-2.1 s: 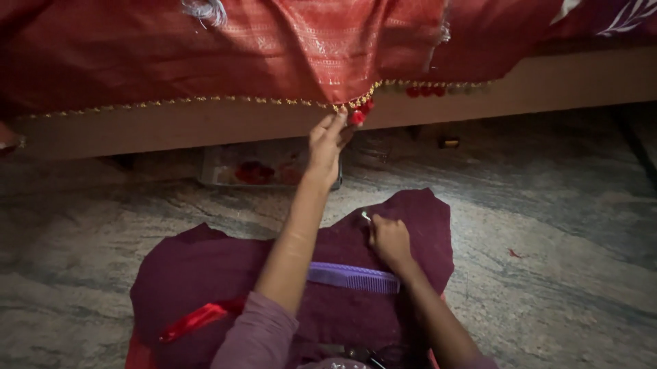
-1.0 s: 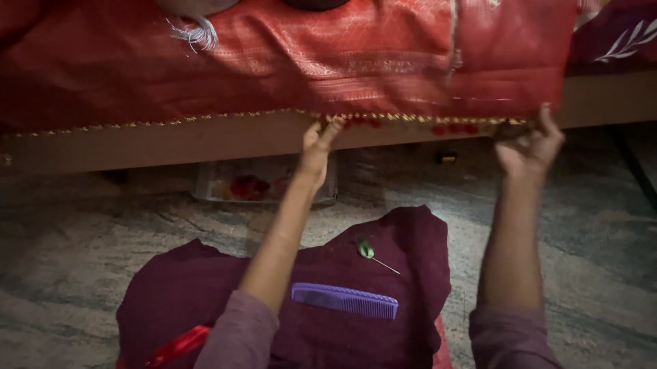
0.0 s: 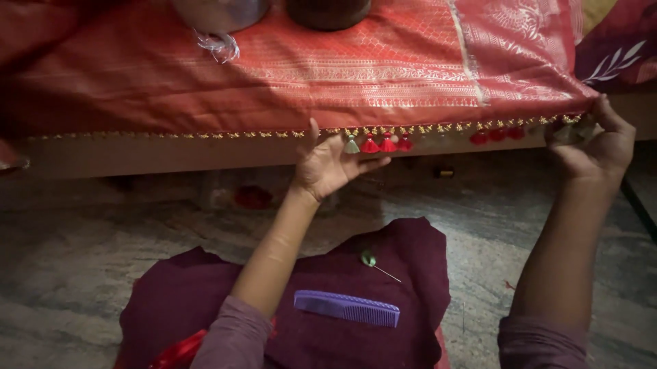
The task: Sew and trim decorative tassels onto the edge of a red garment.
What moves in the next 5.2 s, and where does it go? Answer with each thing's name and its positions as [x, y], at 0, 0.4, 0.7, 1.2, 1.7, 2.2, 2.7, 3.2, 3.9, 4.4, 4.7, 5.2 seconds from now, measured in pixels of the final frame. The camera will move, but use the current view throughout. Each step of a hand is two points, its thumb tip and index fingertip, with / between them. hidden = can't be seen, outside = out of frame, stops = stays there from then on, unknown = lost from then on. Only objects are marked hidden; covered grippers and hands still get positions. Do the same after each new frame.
red saree with gold beaded edge: [334, 80] [307, 73] [307, 73] [302, 71] [304, 75] [302, 100] [282, 94] [283, 91] stops
green thread bundle with needle: [369, 258] [369, 258] [369, 258] [350, 249] [343, 250] [344, 248] [326, 183] [318, 153] [319, 150] [320, 148] [325, 147] [323, 136]
left hand: [306, 119]/[373, 119] [316, 151]/[328, 150] [298, 139]/[301, 135] [293, 127]/[303, 119] [313, 132]/[318, 130] [319, 143]/[323, 141] [313, 151]/[314, 155] [311, 153]/[313, 154] [310, 152]/[311, 154] [311, 150]/[313, 151] [311, 149]/[314, 151] [314, 150]/[309, 150]
right hand: [609, 95]/[598, 89] [499, 183]/[493, 186] [384, 274]/[393, 265] [375, 258]/[374, 252] [359, 255]/[365, 254] [364, 250]/[372, 246] [337, 172]/[337, 164] [320, 158]/[319, 152] [315, 156]/[314, 149] [318, 154]/[316, 147] [319, 150]/[317, 142] [321, 140]/[314, 142]

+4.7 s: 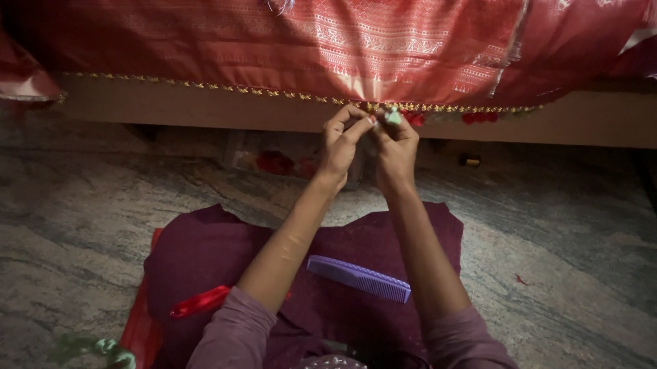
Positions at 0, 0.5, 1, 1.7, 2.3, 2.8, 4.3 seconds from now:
green thread bundle with needle: [392, 117] [400, 103] [391, 119] [379, 142] [377, 118] [373, 121] [365, 133]
left hand: [369, 119]/[371, 122] [372, 121]/[366, 119] [384, 122]/[394, 106] [380, 111]/[395, 105] [371, 103]/[390, 97] [373, 101]/[385, 108] [365, 121]/[358, 123]
right hand: [375, 122]/[374, 112] [384, 110]/[375, 111] [403, 106]/[400, 110] [394, 90]/[396, 84] [396, 75]/[390, 75] [417, 51]/[408, 44] [360, 192]/[353, 184]

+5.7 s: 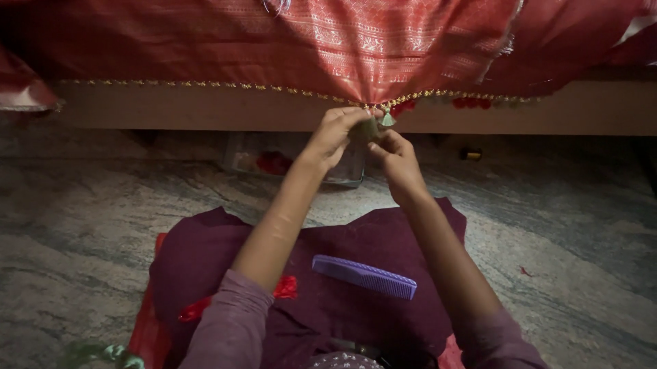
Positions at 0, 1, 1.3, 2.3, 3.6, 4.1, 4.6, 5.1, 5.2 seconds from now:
left hand: [366, 112]/[379, 115] [367, 118]/[376, 120] [370, 131]/[373, 133] [368, 121]/[371, 122] [349, 132]/[362, 133] [353, 104]/[377, 112] [368, 116]/[381, 116] [367, 117]/[367, 114] [370, 116]/[371, 113]
right hand: [370, 141]/[364, 138] [373, 129]/[377, 125] [376, 109]/[366, 114] [376, 127]/[367, 135] [377, 127]/[366, 135] [383, 136]/[365, 146] [387, 159]/[374, 164] [385, 166]/[375, 167] [383, 166]/[374, 168]

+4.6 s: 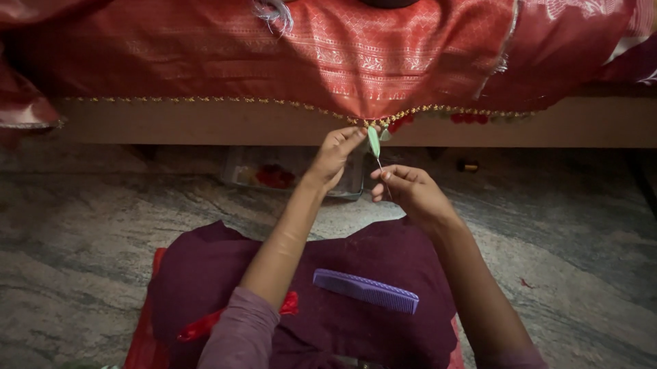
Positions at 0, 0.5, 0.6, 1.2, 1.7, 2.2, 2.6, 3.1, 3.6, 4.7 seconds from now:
purple plastic comb: [365, 290] [365, 290] [365, 290] [365, 290] [365, 290] [365, 290] [365, 290] [365, 290] [365, 290] [422, 146]
left hand: [365, 131]/[378, 130] [365, 132]/[364, 129] [367, 130]/[368, 127] [370, 134]/[378, 131] [354, 138]/[350, 126] [364, 125]/[376, 127] [365, 123]/[374, 125] [373, 141]/[379, 139] [364, 136]/[367, 133] [360, 129]/[369, 130]
right hand: [385, 172]/[372, 177] [383, 180]/[373, 180] [381, 180]/[372, 181] [393, 138]/[386, 134] [367, 140]/[358, 145] [374, 160]/[370, 151] [378, 134]/[380, 125] [386, 136]/[383, 131] [374, 138]/[368, 136] [407, 153]/[390, 141]

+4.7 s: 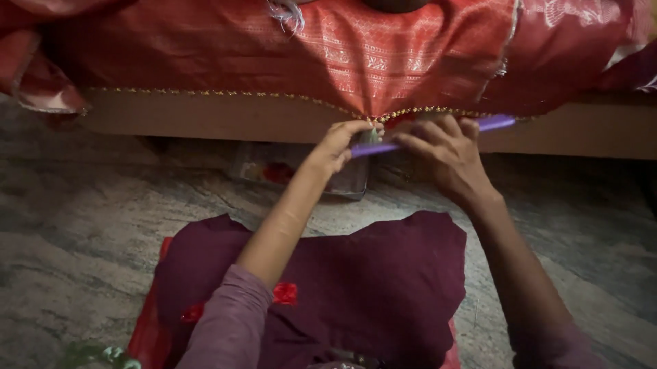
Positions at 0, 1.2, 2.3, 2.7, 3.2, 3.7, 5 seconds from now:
red saree with gold beaded edge: [351, 59] [354, 55] [354, 61] [353, 58] [358, 59] [357, 60] [364, 63]
purple plastic comb: [431, 136] [430, 186] [431, 172] [389, 284] [388, 295] [388, 295] [378, 289]
left hand: [369, 124]/[379, 125] [372, 119]/[381, 120] [373, 125]/[382, 131] [372, 135]/[380, 137] [379, 141]/[387, 147] [366, 116]/[376, 121] [383, 143]/[394, 140]
right hand: [415, 148]/[399, 136] [418, 169]/[412, 153] [410, 162]/[398, 156] [398, 258]/[383, 254] [378, 130]/[369, 133] [382, 139]/[373, 142] [400, 297]/[381, 285]

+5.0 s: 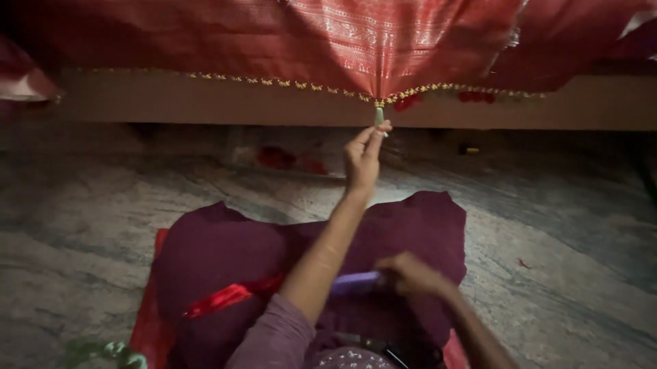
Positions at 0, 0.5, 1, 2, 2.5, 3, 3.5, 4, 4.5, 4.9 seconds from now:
red saree with gold beaded edge: [357, 43] [352, 40] [353, 41] [347, 38] [349, 46] [349, 43] [349, 38] [351, 42] [352, 47] [344, 39]
green thread bundle with needle: [380, 118] [372, 119] [372, 117] [368, 116] [366, 122] [365, 122] [364, 115] [367, 119] stops
purple plastic comb: [376, 281] [424, 123] [427, 135] [393, 128] [402, 121] [411, 125] [420, 138] [435, 129] [422, 194] [363, 255]
left hand: [378, 129]/[389, 126] [370, 134]/[372, 134] [362, 138]/[365, 139] [358, 137]/[367, 137] [356, 138]/[368, 138] [357, 138]/[367, 138] [358, 135]/[362, 138] [357, 136]/[359, 142] [366, 133]/[369, 136] [365, 138]/[377, 137]
right hand: [396, 285]/[377, 274] [409, 121]/[398, 109] [410, 137]/[397, 121] [403, 135]/[392, 121] [403, 126]/[394, 115] [406, 125]/[397, 118] [406, 135]/[397, 123] [408, 129]/[396, 118] [426, 202]/[416, 181] [384, 109]/[379, 106]

